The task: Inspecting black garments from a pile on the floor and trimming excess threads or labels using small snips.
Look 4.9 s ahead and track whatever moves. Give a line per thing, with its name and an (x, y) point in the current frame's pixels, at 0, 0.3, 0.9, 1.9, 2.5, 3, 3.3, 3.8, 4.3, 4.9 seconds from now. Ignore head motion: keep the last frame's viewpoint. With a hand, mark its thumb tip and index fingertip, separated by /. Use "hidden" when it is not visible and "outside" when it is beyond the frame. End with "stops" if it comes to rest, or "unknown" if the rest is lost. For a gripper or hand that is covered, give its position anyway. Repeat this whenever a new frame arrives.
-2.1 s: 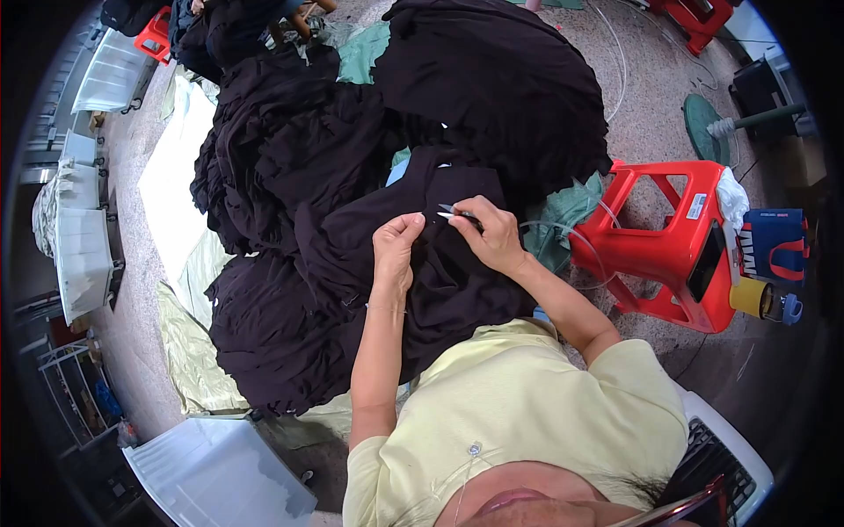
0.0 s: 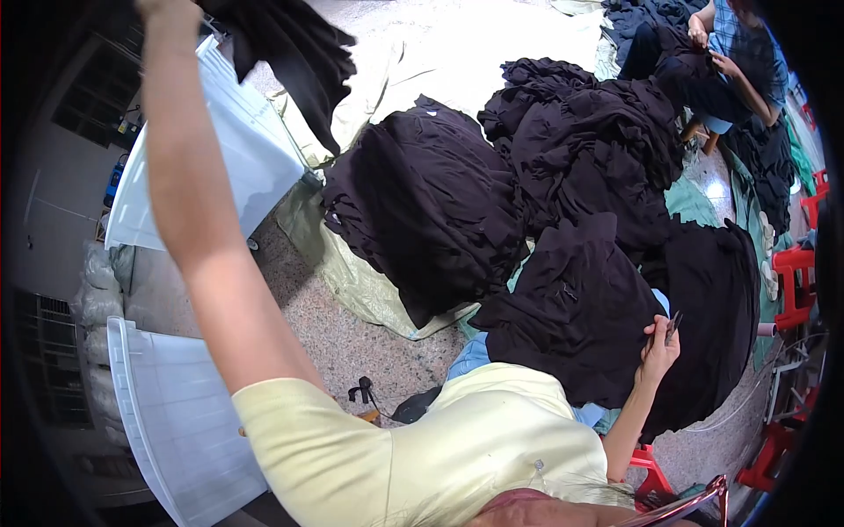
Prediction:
small thread snips: (673, 325) (673, 337) (647, 386) (626, 435) (676, 404) (646, 435) (653, 426) (668, 407) (690, 397) (620, 346)
black garment: (290, 53) (443, 180) hidden hidden hidden hidden hidden hidden hidden hidden
black garment: (574, 310) (575, 313) (579, 319) (565, 311) (545, 115) (582, 321) (591, 312) (597, 327) (601, 338) (577, 311)
left hand: outside (423, 192)/(416, 202) (550, 314)/(552, 298) (506, 261)/(514, 275) unknown
right hand: (665, 317)/(658, 316) (666, 336)/(657, 333) (648, 374)/(638, 372) (610, 435)/(614, 415) (673, 386)/(671, 378) (649, 424)/(642, 419) (601, 401)/(617, 380) (660, 390)/(663, 387) (689, 384)/(693, 383) (615, 347)/(623, 347)

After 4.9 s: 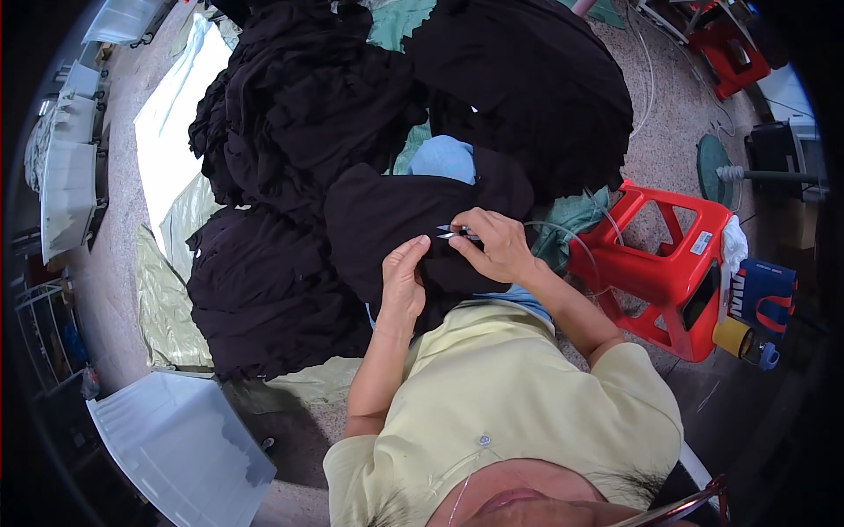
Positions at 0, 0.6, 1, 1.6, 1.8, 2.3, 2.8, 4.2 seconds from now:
small thread snips: (458, 232) (486, 193) (494, 199) (482, 196) (505, 176) (500, 177) (497, 167) (478, 159)
black garment: (415, 231) (408, 237) (406, 231) (405, 233) (406, 240) (411, 233) (411, 237) (123, 335)
left hand: (425, 240)/(430, 235) (456, 220)/(451, 213) (455, 198)/(456, 198) (443, 198)/(449, 198) (467, 184)/(453, 175) (456, 168)/(452, 172) (455, 171)/(454, 172) unknown
right hand: (455, 239)/(462, 227) (486, 197)/(488, 192) (490, 202)/(498, 194) (479, 198)/(486, 194) (505, 180)/(507, 177) (495, 181)/(506, 174) (499, 171)/(503, 169) (456, 170)/(460, 174)

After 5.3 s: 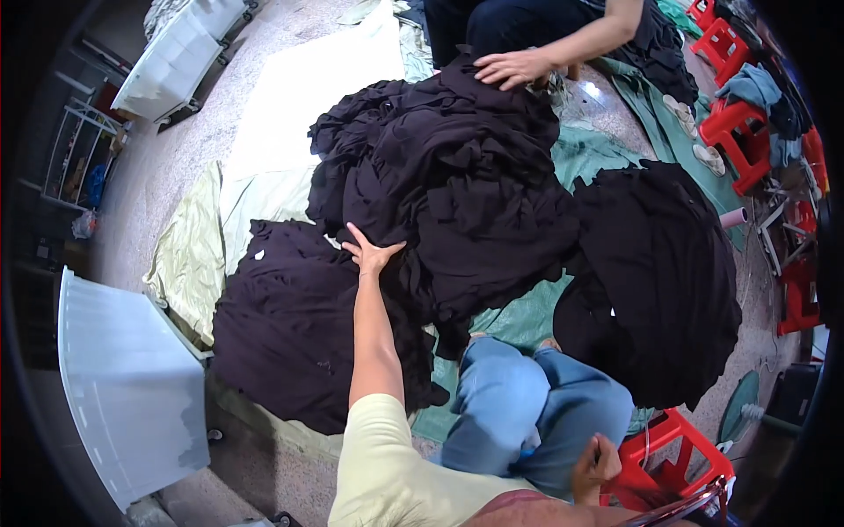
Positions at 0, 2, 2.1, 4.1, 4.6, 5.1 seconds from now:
small thread snips: hidden hidden hidden hidden (641, 436) (616, 435)
black garment: hidden (486, 490) (486, 496) hidden (530, 453) (527, 463)
left hand: (403, 245)/(345, 223) (360, 512)/(345, 516) (344, 507)/(329, 513) unknown
right hand: (594, 439)/(597, 436) (588, 420)/(589, 415) (609, 419)/(613, 413) unknown

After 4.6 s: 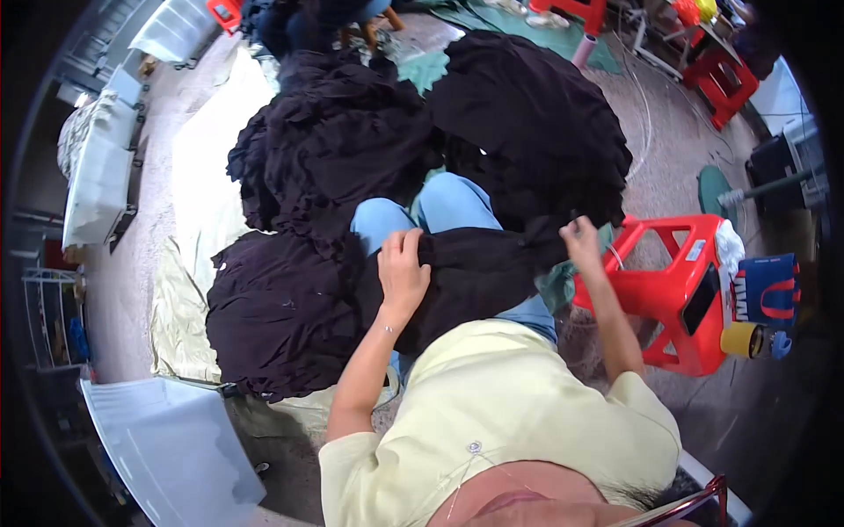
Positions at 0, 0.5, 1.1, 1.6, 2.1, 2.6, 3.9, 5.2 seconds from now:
small thread snips: (575, 225) (535, 225) (474, 226) (471, 224) (480, 226) (470, 233) (466, 223) (493, 187)
black garment: (462, 274) (463, 294) (456, 297) (452, 299) (453, 300) (448, 301) (449, 297) (180, 297)
left hand: (418, 258)/(421, 231) (450, 258)/(450, 245) (443, 239)/(446, 239) (434, 241)/(434, 240) (450, 232)/(451, 233) (440, 232)/(442, 234) (444, 228)/(446, 226) (44, 367)/(37, 362)
right hand: (564, 226)/(572, 227) (515, 237)/(506, 220) (472, 230)/(479, 221) (472, 228)/(477, 225) (478, 228)/(485, 223) (471, 233)/(477, 229) (471, 227)/(477, 221) (476, 192)/(475, 197)

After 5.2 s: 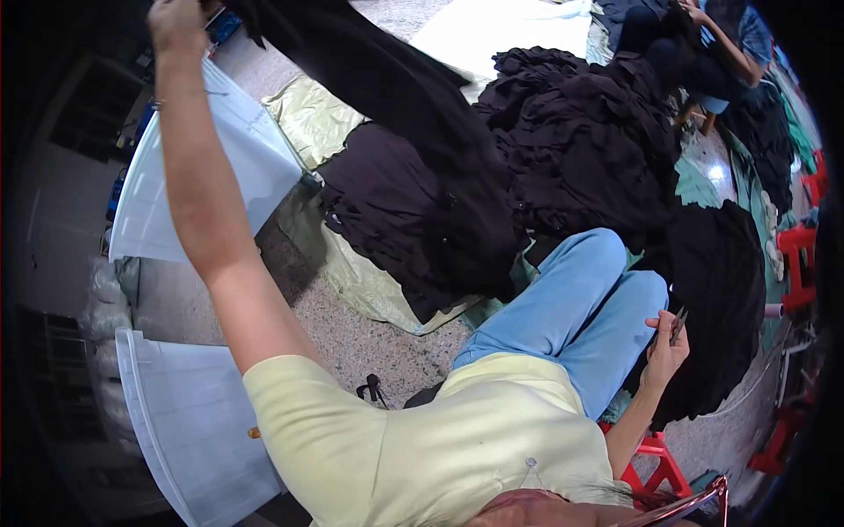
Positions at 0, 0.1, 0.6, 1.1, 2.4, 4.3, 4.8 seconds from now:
small thread snips: (678, 325) (672, 318) (652, 329) (633, 358) (704, 407) hidden hidden
black garment: (382, 86) (345, 52) (421, 190) (421, 190) hidden hidden hidden
black garment: hidden hidden hidden hidden (733, 166) (706, 361) (770, 390)
left hand: outside outside (445, 220)/(444, 208) (594, 185)/(582, 143) (633, 1)/(673, 18) (528, 337)/(524, 329) (640, 348)/(665, 287)
right hand: (670, 316)/(662, 315) (664, 309)/(657, 310) (646, 316)/(640, 319) (633, 342)/(635, 345) (707, 397)/(701, 385) unknown

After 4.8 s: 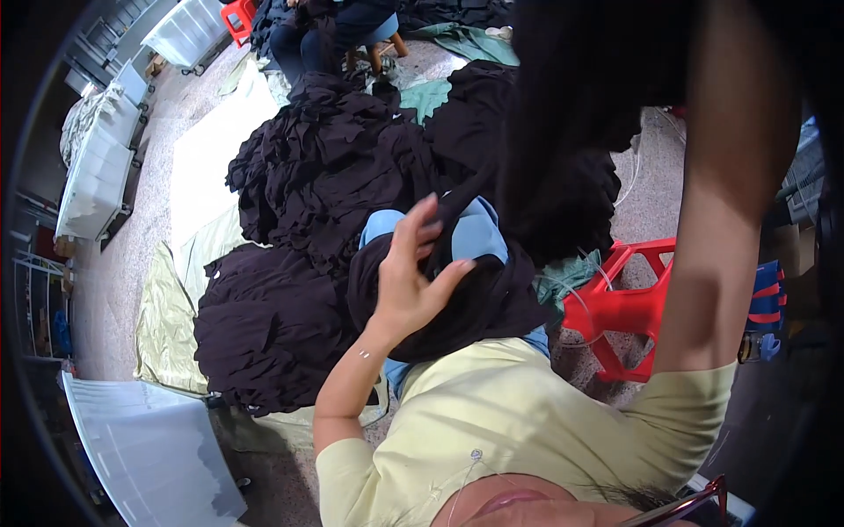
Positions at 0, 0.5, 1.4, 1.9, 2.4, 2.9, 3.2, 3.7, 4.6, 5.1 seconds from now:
small thread snips: hidden hidden (513, 217) (527, 211) (470, 232) (434, 282) (430, 281) (448, 258) (442, 281) (452, 274)
black garment: (567, 158) (483, 189) (458, 274) (462, 282) (437, 293) (436, 306) stops
left hand: (463, 269)/(425, 214) (197, 288)/(233, 239) (479, 257)/(477, 248) (425, 282)/(423, 256) (416, 297)/(403, 300) (409, 295)/(400, 285) (409, 297)/(400, 287) (431, 293)/(425, 295) (417, 287)/(415, 286) (417, 289)/(414, 291)
right hand: outside (719, 85)/(720, 72) (496, 225)/(506, 213) (503, 223)/(510, 215) (460, 237)/(469, 223) (434, 287)/(439, 275) (435, 283)/(442, 275) (452, 261)/(453, 260) (441, 285)/(449, 275) (453, 276)/(457, 268)

